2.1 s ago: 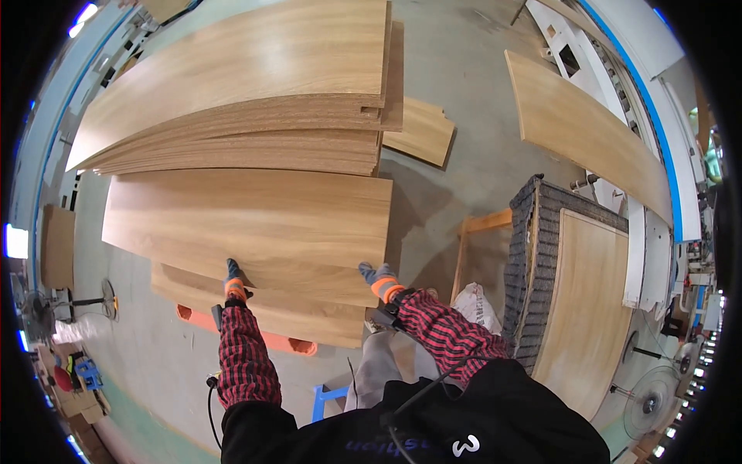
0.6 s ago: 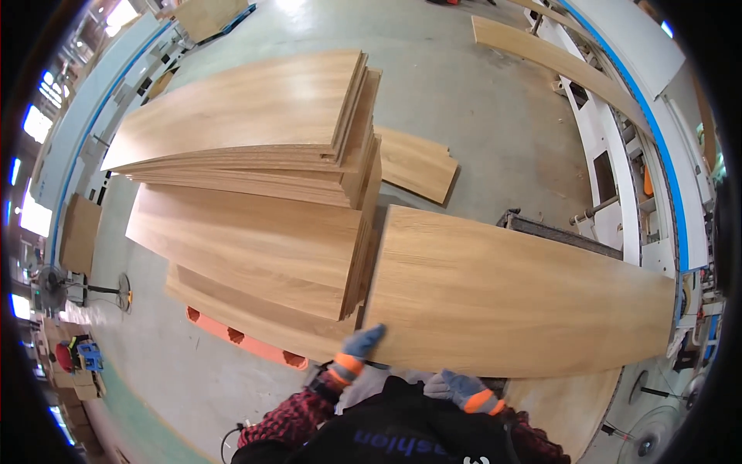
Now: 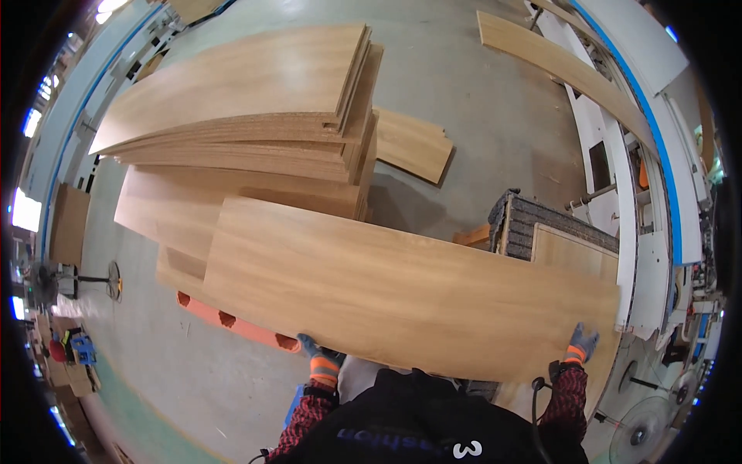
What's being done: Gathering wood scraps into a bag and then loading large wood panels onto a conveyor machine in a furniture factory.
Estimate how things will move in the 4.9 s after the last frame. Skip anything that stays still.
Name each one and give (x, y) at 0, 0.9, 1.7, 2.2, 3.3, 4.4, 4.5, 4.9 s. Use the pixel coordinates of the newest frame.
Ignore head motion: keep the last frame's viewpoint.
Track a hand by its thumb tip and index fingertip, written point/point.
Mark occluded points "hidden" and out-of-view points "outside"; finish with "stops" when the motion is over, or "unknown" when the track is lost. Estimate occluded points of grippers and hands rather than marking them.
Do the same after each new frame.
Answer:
long light wood panel: (408, 296) (343, 270) (227, 223) (217, 211) stops
long light wood panel: (570, 70) (570, 70) (570, 70) (579, 191) (498, 283) (398, 294) (381, 286) (301, 260)
left hand: (308, 330)/(329, 321) (227, 296)/(236, 299) (217, 247)/(223, 265) (253, 269)/(254, 277) (314, 288)/(317, 294) (312, 326)/(328, 315) (270, 311)/(288, 300) (215, 283)/(225, 283)
right hand: (585, 328)/(598, 332) (537, 327)/(541, 335) (344, 259)/(367, 261) (525, 245)/(518, 237) (503, 330)/(493, 332) (603, 325)/(593, 332) (580, 335)/(577, 348) (486, 325)/(487, 325)

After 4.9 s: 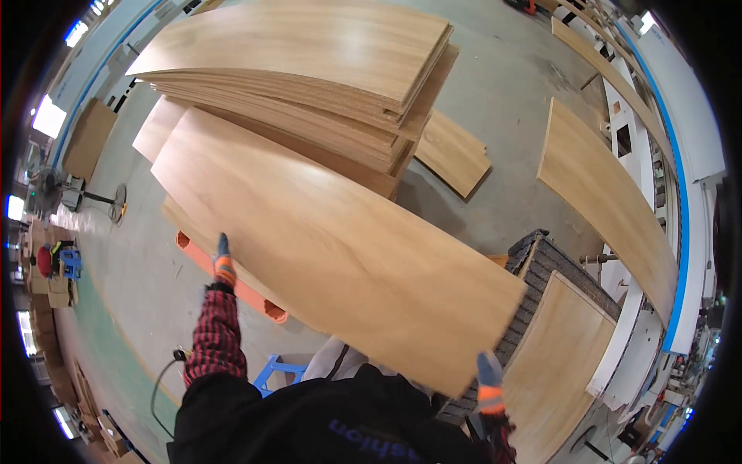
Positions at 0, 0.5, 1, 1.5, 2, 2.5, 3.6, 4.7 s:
long light wood panel: (325, 244) (251, 192) (258, 184) (258, 184) (258, 184) (258, 184) (258, 184) hidden
long light wood panel: (614, 203) (614, 203) (614, 203) (600, 330) (554, 345) (431, 314) (363, 268) (253, 183)
left hand: (225, 238)/(235, 240) (235, 210)/(219, 230) (242, 198)/(227, 209) (499, 330)/(497, 330) (398, 323)/(395, 331) (264, 302)/(270, 296) (219, 243)/(236, 246) (229, 210)/(222, 215)
right hand: (478, 355)/(478, 355) (365, 258)/(380, 266) (414, 262)/(406, 270) (514, 364)/(504, 348) (453, 386)/(439, 386) (544, 368)/(555, 369) (509, 370)/(502, 370) (416, 293)/(408, 302)

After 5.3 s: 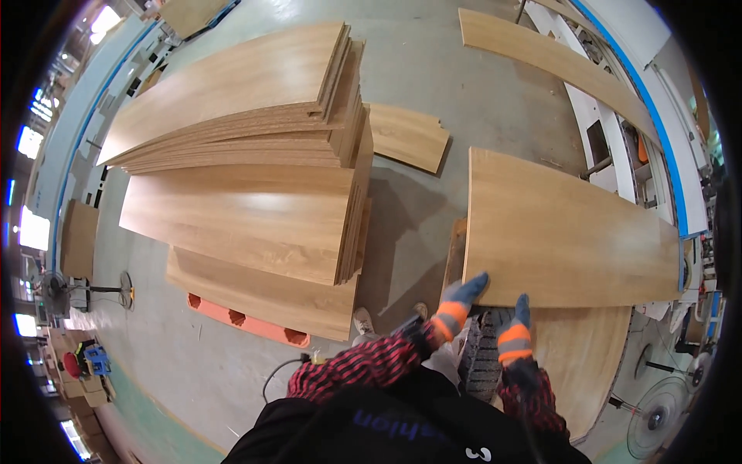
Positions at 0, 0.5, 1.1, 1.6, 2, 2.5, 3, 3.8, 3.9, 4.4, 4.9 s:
long light wood panel: (570, 238) (414, 302) (355, 308) (369, 307) (256, 282) (206, 219) (202, 208) stops
long light wood panel: (562, 64) (562, 64) (562, 64) (562, 64) (562, 64) (562, 64) (562, 64) (579, 384) (511, 383) (351, 295) (296, 310)
left hand: (482, 277)/(486, 277) (277, 288)/(287, 284) (277, 337)/(291, 319) (290, 328)/(309, 319) (194, 288)/(212, 284) (216, 241)/(216, 257) (200, 248)/(193, 261) (427, 326)/(428, 326) (360, 319)/(367, 313) (213, 278)/(205, 279) (310, 324)/(331, 317)
right hand: (525, 298)/(512, 291) (453, 341)/(449, 343) (563, 341)/(576, 346) (584, 337)/(581, 341) (469, 310)/(466, 312) (354, 231)/(371, 232) (401, 249)/(395, 252) (505, 376)/(490, 359) (546, 376)/(534, 358) (379, 336)/(362, 340) (563, 318)/(579, 322)

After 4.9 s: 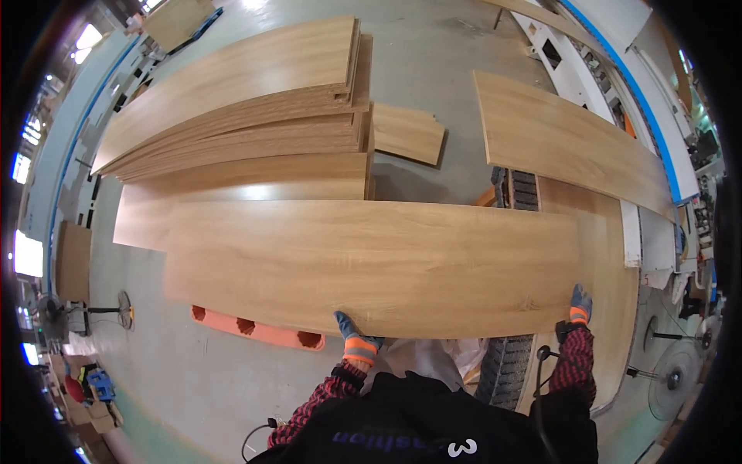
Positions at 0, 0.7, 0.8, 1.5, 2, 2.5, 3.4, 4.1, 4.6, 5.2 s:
long light wood panel: (371, 264) (282, 247) (246, 233) (217, 215) (231, 199) (231, 199) (231, 199) (231, 199) hidden hidden
long light wood panel: (580, 139) (580, 139) (580, 139) (580, 139) (581, 202) (535, 282) (355, 250) (277, 233) (231, 217) (229, 207)
long light wood panel: (551, 21) (551, 21) (551, 21) (551, 21) (551, 21) (551, 21) (551, 21) (551, 21) (551, 21) (555, 186)
left hand: (340, 314)/(358, 307) (217, 286)/(235, 286) (222, 271)/(229, 277) (204, 246)/(211, 254) (415, 248)/(416, 252) (393, 291)/(399, 295) (326, 296)/(348, 287) (200, 276)/(217, 281) (187, 244)/(195, 248) (221, 294)/(223, 293)
right hand: (581, 284)/(596, 288) (444, 293)/(445, 295) (403, 259)/(412, 263) (390, 235)/(392, 236) (532, 246)/(522, 238) (530, 347)/(512, 328) (536, 332)/(523, 332) (360, 301)/(347, 308) (354, 242)/(374, 233) (509, 220)/(505, 207)

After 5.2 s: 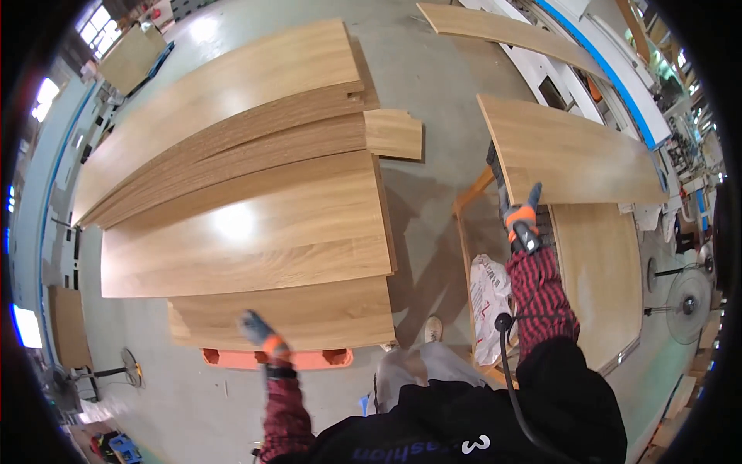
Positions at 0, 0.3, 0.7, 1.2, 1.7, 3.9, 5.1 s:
long light wood panel: (574, 157) (584, 202) (578, 269) (461, 293) (343, 265) (230, 217) (230, 217)
long light wood panel: (516, 32) (516, 32) (516, 32) (516, 32) (516, 32) (589, 193) (326, 292)
left hand: (250, 323)/(250, 322) (481, 275)/(482, 273) (472, 303)/(473, 303) (267, 306)/(273, 308) (199, 318)/(196, 318) (448, 279)/(445, 279) (174, 324)/(177, 320)
right hand: (530, 195)/(523, 184) (551, 257)/(536, 247) (543, 340)/(523, 329) (501, 331)/(477, 324) (333, 342)/(331, 360) (546, 256)/(538, 254) (359, 346)/(346, 341)

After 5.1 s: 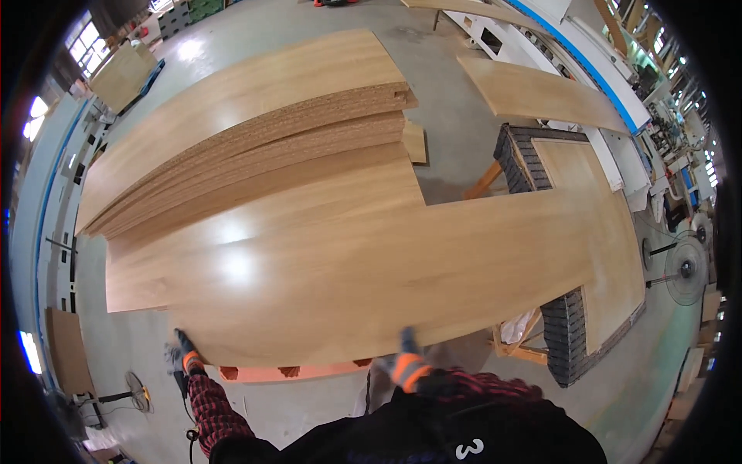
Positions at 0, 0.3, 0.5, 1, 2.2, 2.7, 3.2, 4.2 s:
long light wood panel: (383, 278) (308, 256) (306, 245) (300, 215) (278, 221) (278, 221) (278, 221) hidden
long light wood panel: (545, 93) (545, 93) (545, 93) (545, 93) (640, 197) (569, 247) (403, 277) (287, 225)
left hand: (203, 336)/(205, 331) (250, 336)/(241, 332) (258, 306)/(265, 304) (209, 278)/(219, 285) (540, 262)/(535, 258) (375, 282)/(375, 275) (204, 309)/(200, 319) (206, 282)/(216, 286)
right hand: (415, 329)/(399, 329) (434, 294)/(434, 290) (517, 258)/(523, 257) (447, 223)/(451, 232) (575, 270)/(563, 264) (587, 301)/(571, 289) (462, 325)/(439, 319) (458, 230)/(463, 236)

